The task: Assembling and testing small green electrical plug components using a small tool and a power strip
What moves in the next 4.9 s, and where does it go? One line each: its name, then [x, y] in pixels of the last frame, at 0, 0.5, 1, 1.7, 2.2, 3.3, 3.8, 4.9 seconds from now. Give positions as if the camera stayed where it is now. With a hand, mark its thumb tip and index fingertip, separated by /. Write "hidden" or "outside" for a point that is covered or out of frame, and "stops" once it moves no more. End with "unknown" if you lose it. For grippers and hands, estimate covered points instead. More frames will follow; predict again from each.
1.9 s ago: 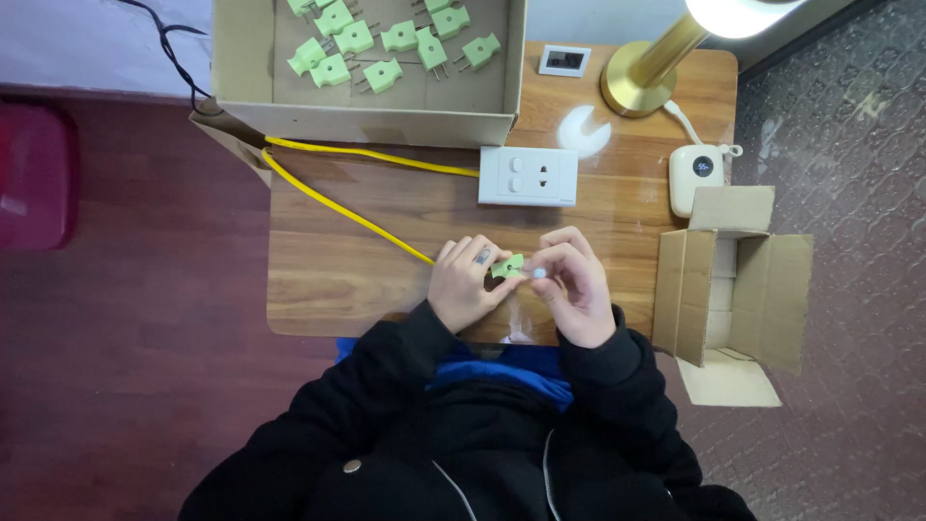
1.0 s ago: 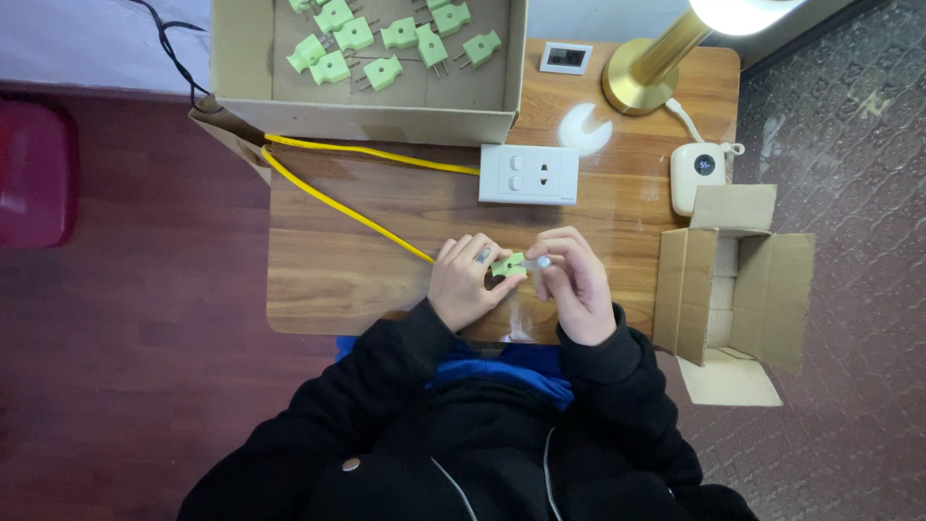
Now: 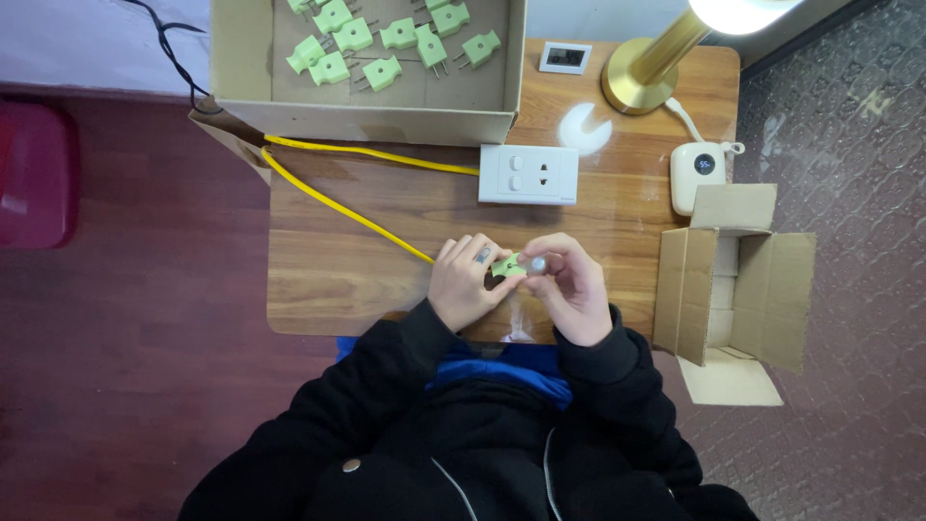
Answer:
green plug cover: [509, 266] [507, 266] [509, 266] [510, 265] [514, 261] [512, 272] [511, 271] [534, 239]
clear-handled small screwdriver: [532, 265] [531, 264] [578, 271] [605, 227] stops
left hand: [522, 277]/[505, 258] [521, 278]/[504, 260] [523, 278]/[505, 259] [520, 278]/[507, 258] [514, 279]/[511, 253] [509, 285]/[511, 260] [490, 273]/[483, 270] [491, 272]/[480, 272]
right hand: [526, 275]/[526, 249] [524, 267]/[523, 252] [575, 275]/[585, 265] [610, 262]/[616, 249] [549, 262]/[541, 254] [515, 282]/[516, 262] [516, 282]/[517, 259] [535, 252]/[546, 227]

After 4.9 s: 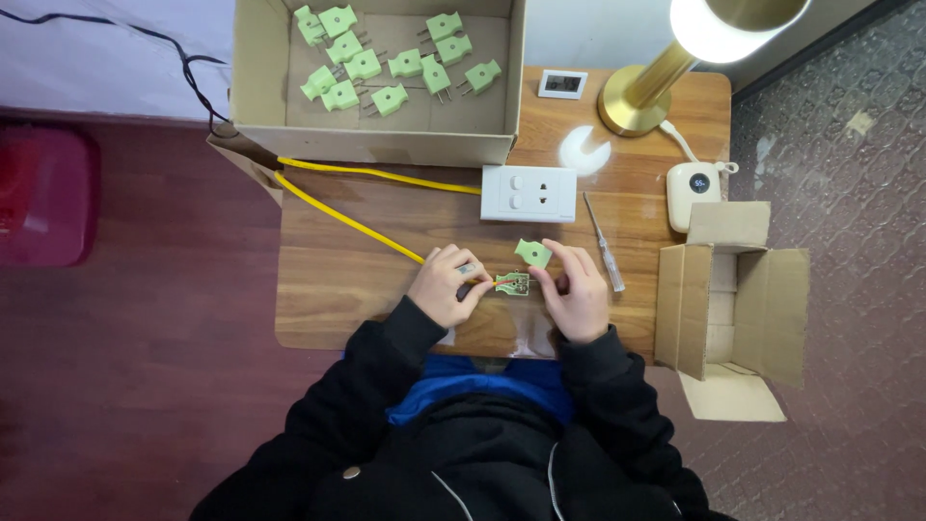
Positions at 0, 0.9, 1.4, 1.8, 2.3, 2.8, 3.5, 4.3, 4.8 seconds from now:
green plug cover: [534, 253] [544, 250] [548, 245] stops
right hand: [535, 265]/[545, 241] [552, 259]/[545, 247] [552, 258]/[548, 246] [553, 272]/[550, 264] [532, 276]/[530, 277] [548, 273]/[546, 272] [534, 290]/[534, 286] [530, 291]/[534, 288] [546, 280]/[546, 280]

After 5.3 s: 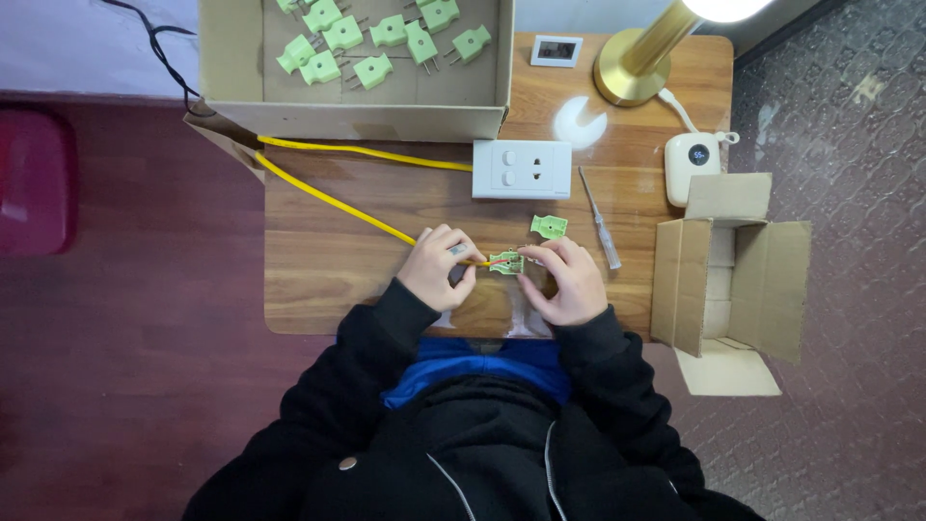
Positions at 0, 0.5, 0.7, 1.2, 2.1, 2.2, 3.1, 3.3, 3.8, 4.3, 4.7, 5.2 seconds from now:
left hand: [476, 270]/[476, 266] [474, 273]/[479, 266] [478, 242]/[488, 234] [509, 217]/[515, 211] [505, 282]/[498, 253] [508, 282]/[501, 248] [503, 276]/[502, 251] stops
right hand: [519, 276]/[520, 252] [519, 277]/[521, 252] [520, 277]/[521, 252] [521, 277]/[524, 252] [534, 267]/[537, 261] [534, 267]/[540, 264] [527, 268]/[526, 266] [528, 267]/[526, 265] [519, 270]/[518, 266] [543, 254]/[540, 252] [546, 251]/[545, 252] [527, 253]/[528, 255]

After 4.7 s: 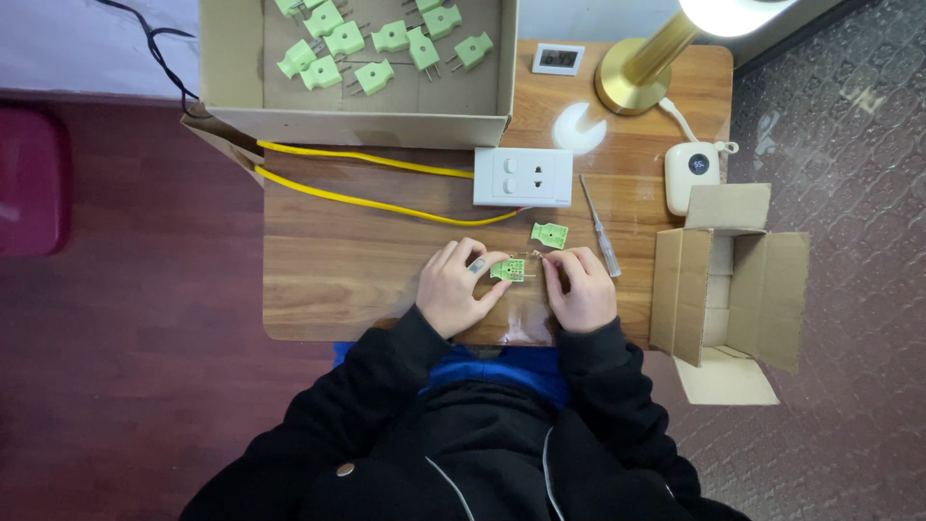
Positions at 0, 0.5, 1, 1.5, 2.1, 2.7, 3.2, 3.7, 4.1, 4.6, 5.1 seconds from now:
green plug cover: [550, 234] [550, 234] [550, 234] [548, 236] [551, 239] [551, 240] [549, 243] [514, 268] [510, 268] [511, 281] hidden
left hand: [504, 284]/[505, 260] [506, 284]/[505, 260] [506, 285]/[506, 261] [507, 283]/[506, 260] [506, 281]/[509, 253] [507, 286]/[507, 261] [505, 285]/[504, 260] [503, 288]/[508, 254] [503, 288]/[506, 257] [504, 290]/[510, 272] [504, 287]/[506, 279]
right hand: [548, 260]/[547, 261] [530, 262]/[530, 264] [519, 274]/[519, 268] [550, 248]/[554, 228] [552, 247]/[556, 239] [557, 252]/[566, 230] [546, 258]/[559, 235] [517, 287]/[517, 259] [516, 284]/[513, 262] [522, 287]/[522, 273] [519, 286]/[524, 268]

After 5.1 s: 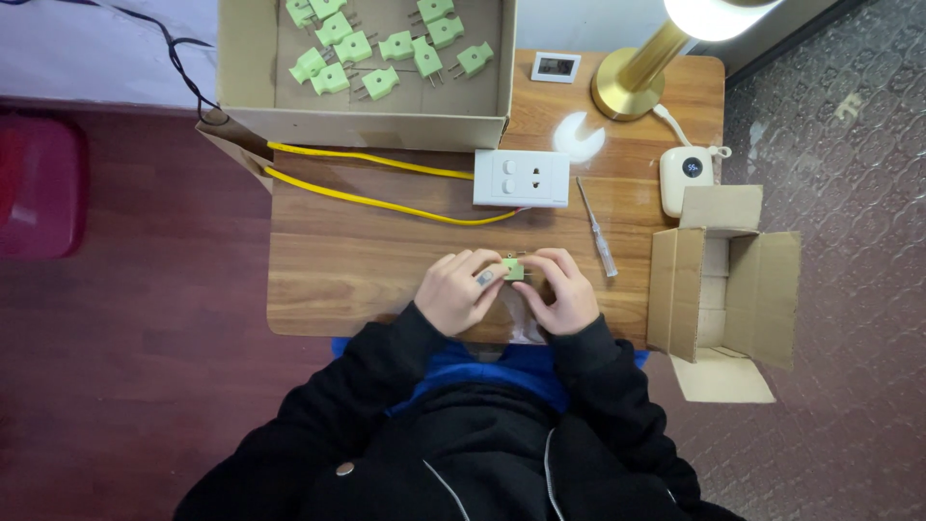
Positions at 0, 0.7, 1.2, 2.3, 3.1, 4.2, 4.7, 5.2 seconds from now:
green plug housing base: [512, 269] [507, 273] [510, 273] [510, 272] [507, 255] [505, 237] stops
green plug cover: hidden hidden hidden hidden [508, 256] [505, 235] stops
metal plug prong: hidden [528, 269] [528, 269] [527, 266] hidden [509, 215] stops
metal plug prong: [528, 274] [528, 278] [529, 279] [527, 276] hidden [519, 218] [525, 225] [520, 220]
left hand: [500, 281]/[503, 272] [509, 252]/[498, 254] [506, 266]/[495, 258] [499, 282]/[502, 271] [497, 266]/[502, 247] [498, 247]/[502, 232] stops
right hand: [516, 281]/[521, 263] [513, 284]/[517, 262] [514, 283]/[518, 261] [514, 281]/[516, 257] [545, 259]/[538, 248] [527, 256]/[529, 254] [519, 250]/[523, 250] [522, 245]/[536, 240]

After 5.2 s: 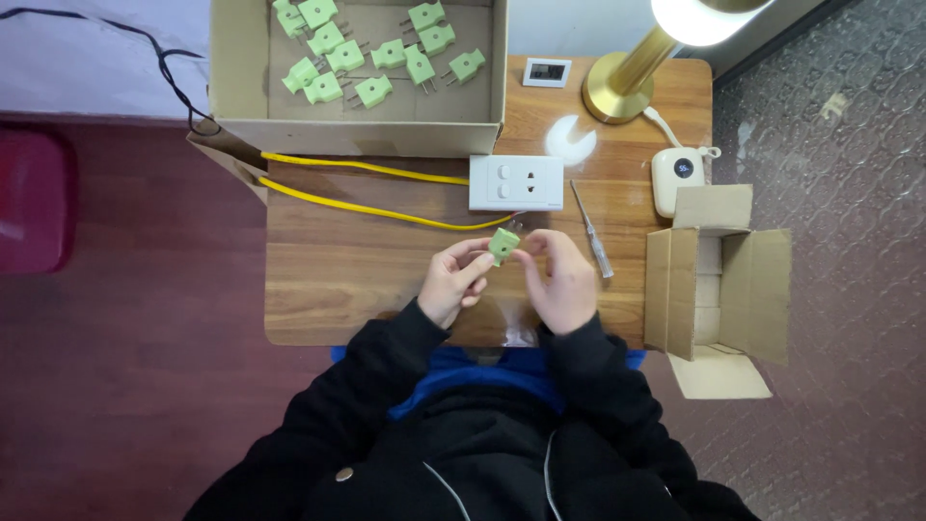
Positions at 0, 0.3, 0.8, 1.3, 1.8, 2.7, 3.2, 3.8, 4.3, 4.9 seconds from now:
clear-handled small screwdriver: [589, 229] [592, 236] [602, 238] [542, 276] stops
right hand: [515, 250]/[529, 245] [597, 253]/[607, 252] [606, 252]/[617, 256] [553, 291]/[554, 282] [550, 291]/[550, 283] [549, 287]/[549, 277] [553, 290]/[546, 259] [556, 291]/[544, 264] [557, 284]/[549, 254] [552, 282]/[543, 264]

